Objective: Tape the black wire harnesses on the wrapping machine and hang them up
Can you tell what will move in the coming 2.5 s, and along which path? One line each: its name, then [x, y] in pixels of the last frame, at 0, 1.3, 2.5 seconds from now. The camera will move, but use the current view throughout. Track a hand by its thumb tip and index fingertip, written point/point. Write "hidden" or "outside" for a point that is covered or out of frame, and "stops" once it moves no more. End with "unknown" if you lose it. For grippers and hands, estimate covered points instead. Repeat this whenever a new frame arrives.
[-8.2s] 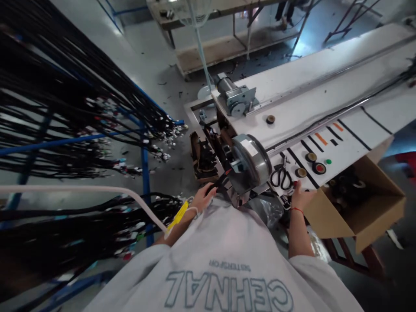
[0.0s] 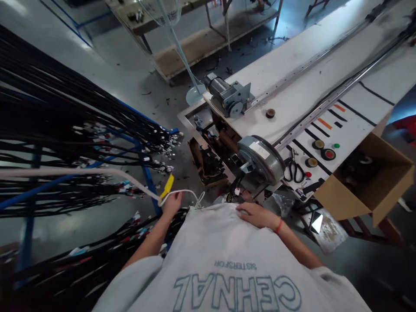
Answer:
left hand: [185, 189]/[186, 194] [250, 175]/[248, 168] [235, 158]/[239, 151]
right hand: [240, 216]/[234, 214] [286, 171]/[285, 170] [298, 176]/[296, 180]

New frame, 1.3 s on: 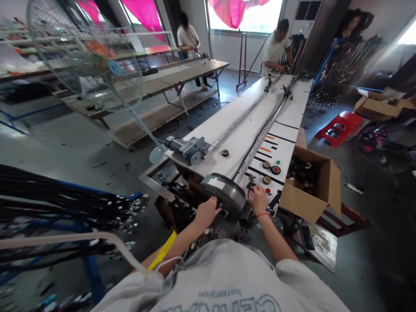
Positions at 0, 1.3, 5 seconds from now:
left hand: [219, 207]/[217, 202] [202, 197]/[205, 190] unknown

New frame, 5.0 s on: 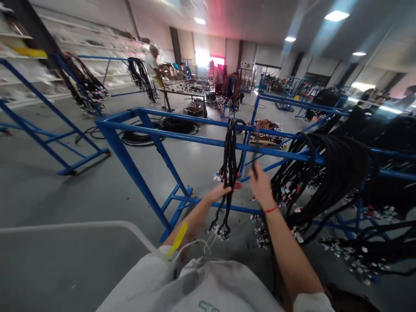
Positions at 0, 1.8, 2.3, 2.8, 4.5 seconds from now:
black wire harness: hidden [270, 141] [262, 140] [271, 109] hidden
left hand: [234, 179]/[230, 179] [268, 126]/[270, 130] [270, 118]/[274, 115] [258, 103]/[262, 106] unknown
right hand: [253, 170]/[253, 159] [277, 311]/outside [298, 192]/[297, 186] [325, 139]/[332, 137] unknown

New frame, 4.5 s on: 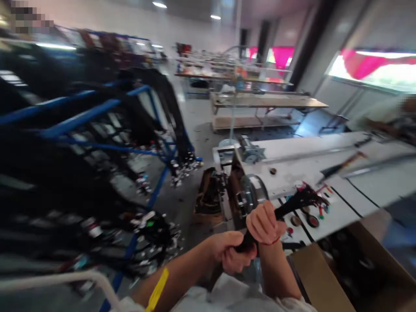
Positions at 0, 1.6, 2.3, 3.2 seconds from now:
black wire harness: [260, 227] [233, 192] [260, 183] [238, 195]
left hand: [247, 239]/[243, 257] [223, 194]/[219, 200] [248, 189]/[244, 195] [235, 199]/[233, 205]
right hand: [274, 227]/[262, 222] [246, 182]/[247, 182] [266, 193]/[264, 204] [239, 198]/[236, 196]

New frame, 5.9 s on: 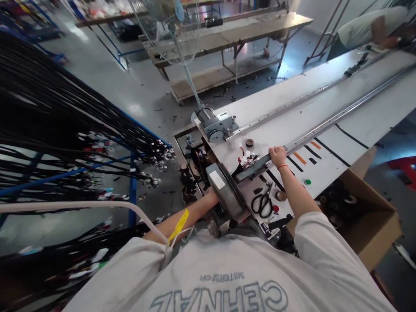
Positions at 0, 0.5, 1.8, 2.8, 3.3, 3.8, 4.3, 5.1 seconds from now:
black wire harness: hidden [240, 172] hidden [205, 200] [200, 209] [208, 201] [201, 201] [206, 203]
right hand: [270, 149]/[270, 157] [295, 174]/[293, 168] [286, 204]/[300, 211] [282, 206]/[300, 217] stops

